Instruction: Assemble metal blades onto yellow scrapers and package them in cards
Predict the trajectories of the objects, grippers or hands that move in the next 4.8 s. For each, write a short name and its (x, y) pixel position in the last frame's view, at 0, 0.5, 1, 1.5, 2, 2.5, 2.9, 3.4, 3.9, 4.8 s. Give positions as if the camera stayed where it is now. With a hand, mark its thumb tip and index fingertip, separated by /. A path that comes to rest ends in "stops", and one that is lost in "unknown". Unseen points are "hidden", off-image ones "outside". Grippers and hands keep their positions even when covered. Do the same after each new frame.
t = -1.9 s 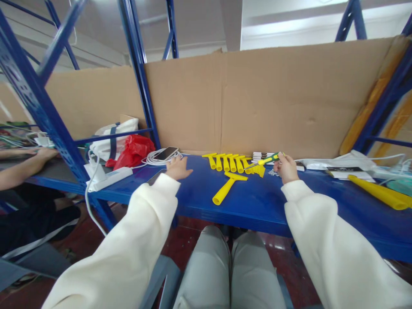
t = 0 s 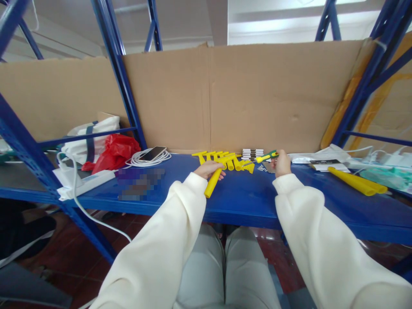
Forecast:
yellow T-shaped scraper: (215, 178) (212, 168) (214, 165) (215, 164) (223, 163) (235, 166) (235, 167) (234, 165) stops
green and yellow screwdriver: (263, 158) (249, 171) (247, 175) stops
left hand: (225, 167)/(225, 168) (221, 157)/(221, 152) (220, 164)/(220, 152) (221, 166)/(223, 153) (222, 169)/(230, 159) (232, 171)/(241, 164) (230, 171)/(237, 165) (229, 170)/(237, 166) (229, 170)/(237, 165) (229, 172)/(242, 162)
right hand: (274, 147)/(274, 152) (254, 164)/(257, 167) (240, 168)/(237, 170) (220, 171)/(218, 174) (241, 159)/(242, 161) (242, 159)/(243, 161) (240, 165)/(241, 167) (241, 166)/(242, 167) (240, 166)/(242, 168) (240, 161)/(242, 163)

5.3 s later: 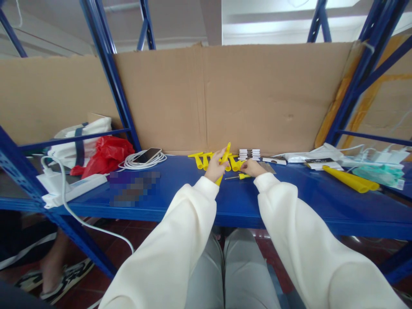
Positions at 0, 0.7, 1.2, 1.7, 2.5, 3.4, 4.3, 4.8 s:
yellow T-shaped scraper: (227, 168) (222, 173) (223, 174) (223, 177) (223, 178) (223, 177) stops
green and yellow screwdriver: (244, 176) (244, 176) (244, 176) (244, 176) (244, 176) (244, 176) (237, 172) (248, 155)
right hand: (242, 171)/(240, 173) (240, 173)/(238, 174) (240, 173)/(238, 172) (231, 159)/(236, 159) (231, 157)/(237, 159) (237, 151)/(243, 144) (244, 175)/(244, 171) (246, 147)/(249, 145)

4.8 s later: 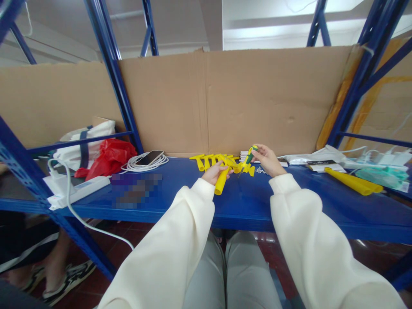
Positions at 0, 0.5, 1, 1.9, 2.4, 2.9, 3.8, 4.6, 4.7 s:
green and yellow screwdriver: (249, 157) (255, 148) (252, 149) (253, 149) (252, 151) (251, 157) (250, 152) stops
right hand: (247, 149)/(250, 147) (264, 138)/(265, 139) (261, 140)/(262, 140) (261, 138)/(262, 139) (257, 141)/(263, 142) (256, 141)/(259, 152) (259, 140)/(259, 143) stops

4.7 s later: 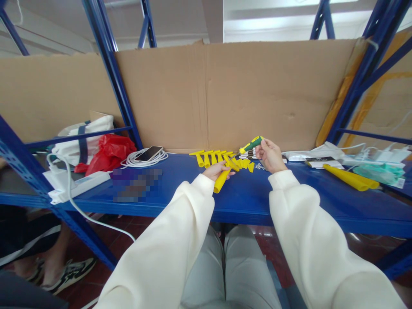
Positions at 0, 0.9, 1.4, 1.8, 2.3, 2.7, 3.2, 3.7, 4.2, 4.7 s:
yellow T-shaped scraper: (223, 176) (222, 176) (222, 175) (222, 175) (222, 175) (222, 175) (222, 173) (221, 174) (221, 171) (219, 168)
left hand: (231, 171)/(230, 159) (231, 169)/(232, 158) (231, 168)/(229, 156) (231, 167)/(230, 155) (231, 167)/(229, 155) (231, 167)/(230, 155) (230, 165)/(228, 153) (231, 163)/(228, 153) (226, 162)/(219, 149) (225, 158)/(214, 143)

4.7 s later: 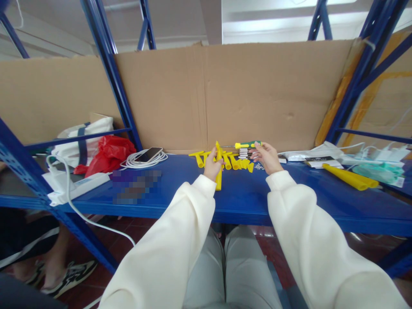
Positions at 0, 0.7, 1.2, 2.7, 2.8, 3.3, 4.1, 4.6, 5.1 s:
yellow T-shaped scraper: (219, 168) (219, 170) (218, 169) (224, 172) (225, 173) (228, 174) (224, 159) (221, 158) (218, 157)
green and yellow screwdriver: (243, 146) (243, 155) (235, 171) stops
black and white packaging card: (283, 160) (283, 160) (283, 160) (283, 160) (283, 160) (266, 154) (244, 139) (238, 146) (233, 152)
left hand: (225, 158)/(214, 143) (222, 159)/(214, 147) (223, 160)/(218, 150) (224, 163)/(222, 156) (225, 163)/(222, 157) (230, 164)/(225, 157) (222, 152)/(216, 152) unknown
right hand: (252, 140)/(255, 145) (244, 146)/(250, 150) (236, 177)/(242, 172) (275, 160)/(280, 158) (276, 161)/(284, 158) (275, 161)/(281, 160) (247, 143)/(255, 142) (240, 149)/(246, 148) (236, 154)/(242, 151)

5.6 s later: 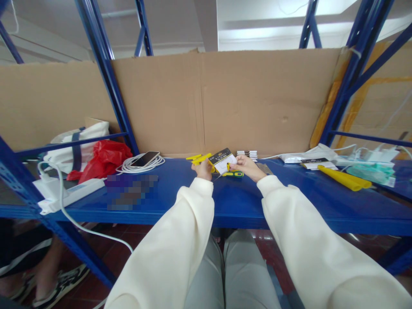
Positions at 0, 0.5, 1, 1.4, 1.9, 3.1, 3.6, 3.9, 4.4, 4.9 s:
yellow T-shaped scraper: (211, 162) (231, 172) (237, 178) (242, 179) (242, 176) (239, 179) (267, 169) (319, 170) (327, 172) (324, 175)
black and white packaging card: (223, 160) (222, 161) (226, 157) (227, 158) (236, 156) (231, 158) (260, 143) (313, 145) (316, 159) (315, 160)
left hand: (209, 158)/(196, 157) (213, 152)/(211, 154) (218, 154)/(220, 153) (217, 149)/(222, 152) (224, 160)/(223, 159) (230, 160)/(230, 154) (231, 160)/(233, 155) (233, 161)/(233, 159) (237, 164)/(236, 164) (222, 165)/(227, 165)
right hand: (228, 166)/(235, 162) (229, 162)/(237, 162) (232, 158)/(240, 160) (232, 157)/(243, 159) (242, 157)/(251, 155) (229, 166)/(233, 160) (258, 158)/(251, 153) (309, 157)/(304, 156) (315, 164)/(308, 166) (262, 144)/(260, 141)

